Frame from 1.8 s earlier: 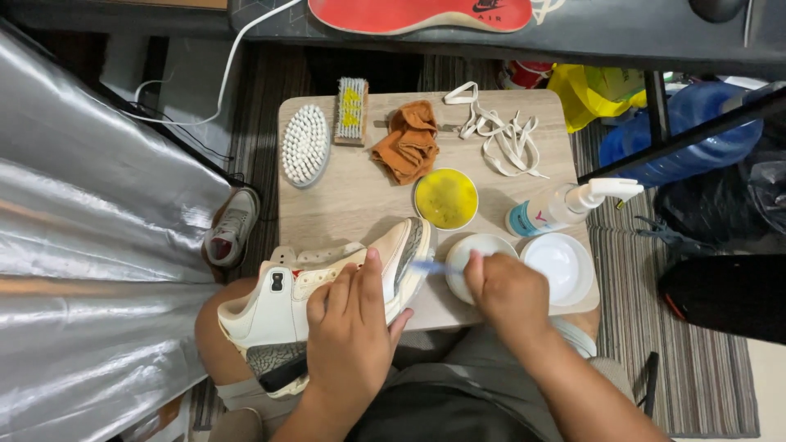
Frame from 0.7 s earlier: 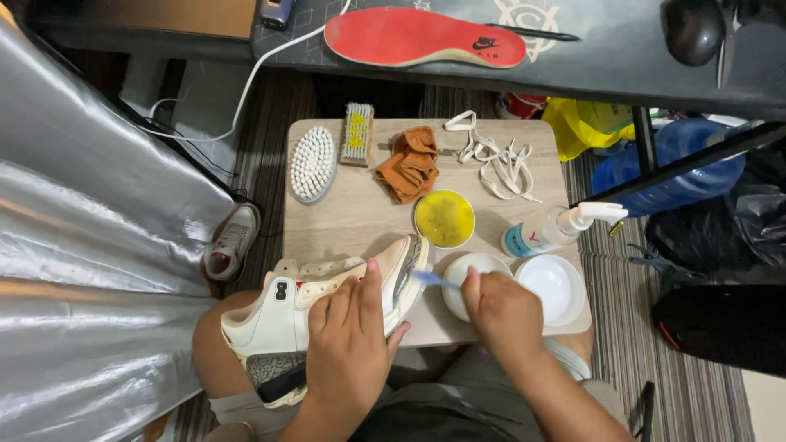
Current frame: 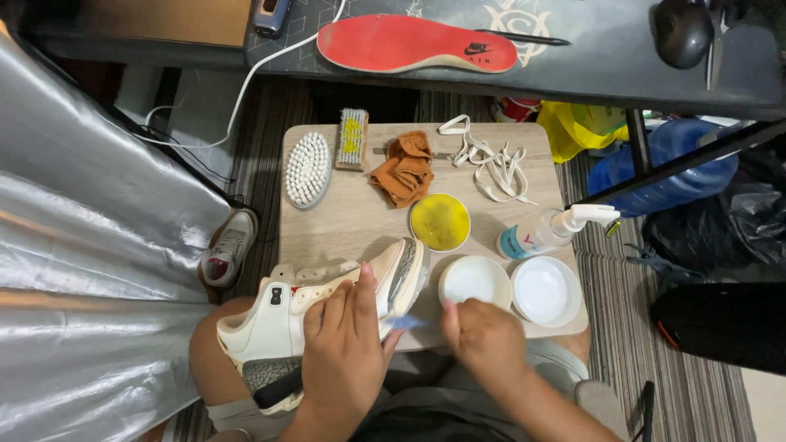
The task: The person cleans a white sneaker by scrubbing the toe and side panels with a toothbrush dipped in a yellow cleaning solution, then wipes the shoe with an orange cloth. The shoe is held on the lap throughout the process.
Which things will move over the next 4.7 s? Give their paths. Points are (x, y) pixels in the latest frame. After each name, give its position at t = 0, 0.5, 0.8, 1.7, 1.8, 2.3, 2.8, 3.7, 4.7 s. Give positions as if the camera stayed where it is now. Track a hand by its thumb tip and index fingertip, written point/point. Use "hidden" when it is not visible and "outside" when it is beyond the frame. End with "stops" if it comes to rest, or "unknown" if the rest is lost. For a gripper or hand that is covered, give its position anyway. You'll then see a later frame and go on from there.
blue toothbrush: (429, 324) (441, 305) (429, 326) (444, 307) (435, 325) (439, 325) (452, 294) (463, 283) (446, 299)
right hand: (449, 301)/(463, 322) (460, 290)/(477, 311) (445, 308)/(460, 331) (461, 292)/(475, 319) (455, 306)/(473, 333) (454, 303)/(478, 329) (469, 273)/(497, 307) (481, 266)/(500, 293) (463, 286)/(479, 310)

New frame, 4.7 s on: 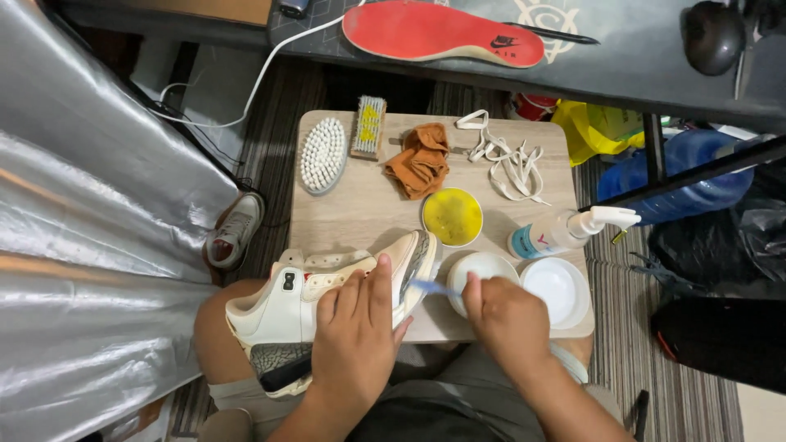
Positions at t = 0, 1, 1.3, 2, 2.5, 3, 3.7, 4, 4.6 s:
blue toothbrush: (452, 293) (451, 298) (463, 276) (445, 307) (442, 313) (434, 321) (458, 274) (432, 319) (455, 282)
right hand: (470, 281)/(485, 306) (468, 288)/(481, 313) (483, 265)/(492, 295) (463, 293)/(476, 315) (460, 297)/(477, 324) (452, 304)/(473, 331) (475, 267)/(487, 293) (450, 303)/(469, 328) (473, 271)/(487, 295)

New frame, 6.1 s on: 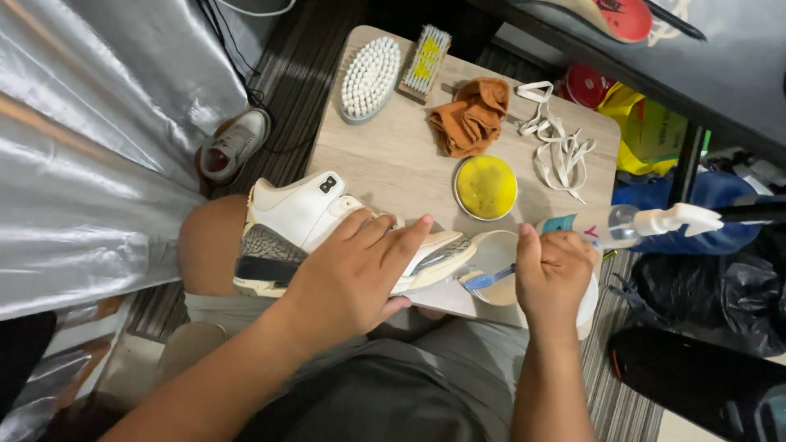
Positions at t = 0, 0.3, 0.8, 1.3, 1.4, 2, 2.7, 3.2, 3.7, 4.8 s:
blue toothbrush: (504, 273) (478, 280) (476, 283) (484, 284) (458, 293) (462, 297) (480, 288) (457, 291) (455, 291) (489, 280)
left hand: (406, 301)/(427, 221) (398, 303)/(427, 216) (372, 313)/(416, 223) (379, 311)/(415, 223) (380, 311)/(416, 221) (374, 318)/(411, 224) (377, 316)/(412, 224) (377, 314)/(413, 223) (380, 314)/(412, 223) (384, 308)/(413, 222)
right hand: (524, 229)/(529, 275) (500, 234)/(511, 284) (502, 238)/(507, 285) (509, 241)/(512, 287) (487, 242)/(492, 291) (489, 246)/(489, 290) (510, 246)/(511, 289) (490, 244)/(492, 294) (487, 245)/(489, 292) (516, 241)/(519, 286)

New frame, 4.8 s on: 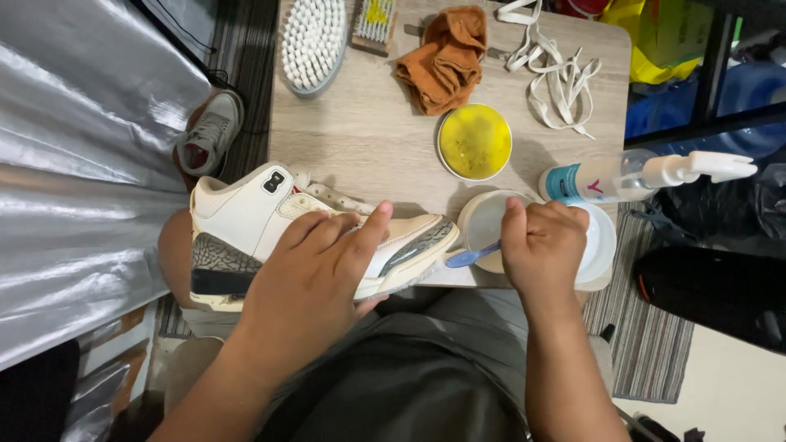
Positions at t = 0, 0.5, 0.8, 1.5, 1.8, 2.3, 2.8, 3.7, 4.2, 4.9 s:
blue toothbrush: (488, 250) (469, 259) (486, 250) (465, 262) (477, 251) (453, 263) (455, 264) (482, 249) (490, 244) (461, 262)
left hand: (376, 302)/(384, 210) (377, 298)/(386, 209) (380, 298)/(385, 208) (379, 294)/(385, 207) (380, 293)/(385, 206) (383, 290)/(384, 204) (390, 298)/(389, 215) (396, 301)/(398, 233) stops
right hand: (513, 202)/(522, 252) (496, 207)/(502, 254) (509, 203)/(515, 251) (494, 208)/(502, 257) (506, 201)/(513, 247) (477, 208)/(491, 258) (476, 207)/(487, 256) (508, 205)/(511, 250) (516, 202)/(519, 247) (487, 210)/(497, 257)

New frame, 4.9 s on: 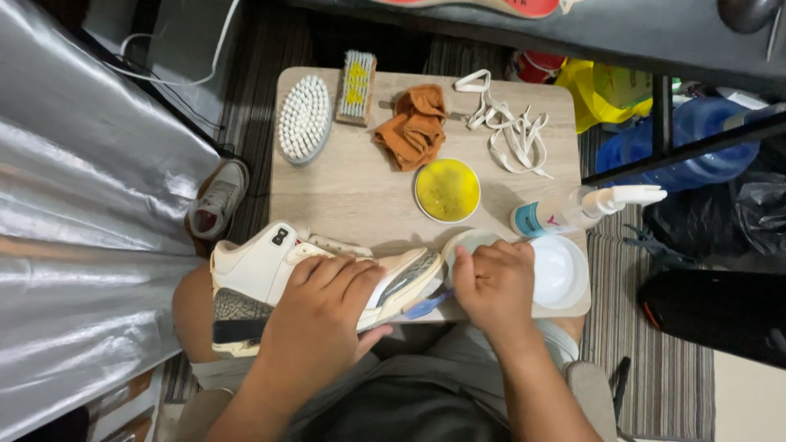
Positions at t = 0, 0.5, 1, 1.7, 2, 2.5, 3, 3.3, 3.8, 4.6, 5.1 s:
blue toothbrush: (443, 297) (442, 300) (457, 287) (441, 299) (469, 282) (452, 297) (426, 307) (440, 293) (423, 309) (447, 290) (436, 313)
right hand: (460, 249)/(475, 290) (459, 253)/(469, 290) (473, 244)/(484, 282) (464, 254)/(474, 296) (492, 245)/(495, 285) (475, 255)/(484, 299) (452, 261)/(466, 306) (470, 256)/(476, 297) (448, 260)/(467, 304) (473, 241)/(490, 286) (456, 261)/(479, 299)

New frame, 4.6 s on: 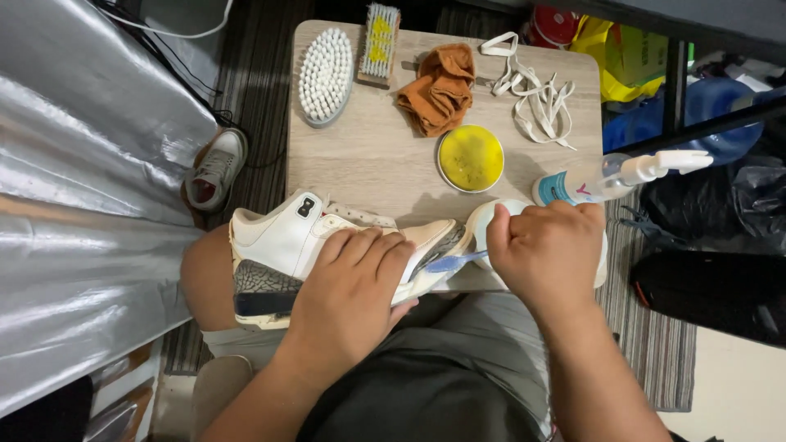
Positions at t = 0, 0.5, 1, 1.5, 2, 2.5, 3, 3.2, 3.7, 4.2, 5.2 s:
blue toothbrush: (473, 257) (461, 280) (451, 285) (473, 256) (458, 280) (488, 255) (462, 274) (493, 254) (472, 275) (495, 251) (481, 262)
right hand: (503, 206)/(518, 253) (484, 227)/(505, 266) (474, 232)/(493, 277) (503, 208)/(517, 252) (487, 236)/(497, 281) (522, 223)/(525, 264) (497, 242)/(500, 281) (531, 229)/(531, 270) (508, 247)/(511, 284) (533, 229)/(533, 269) (515, 233)/(517, 269)

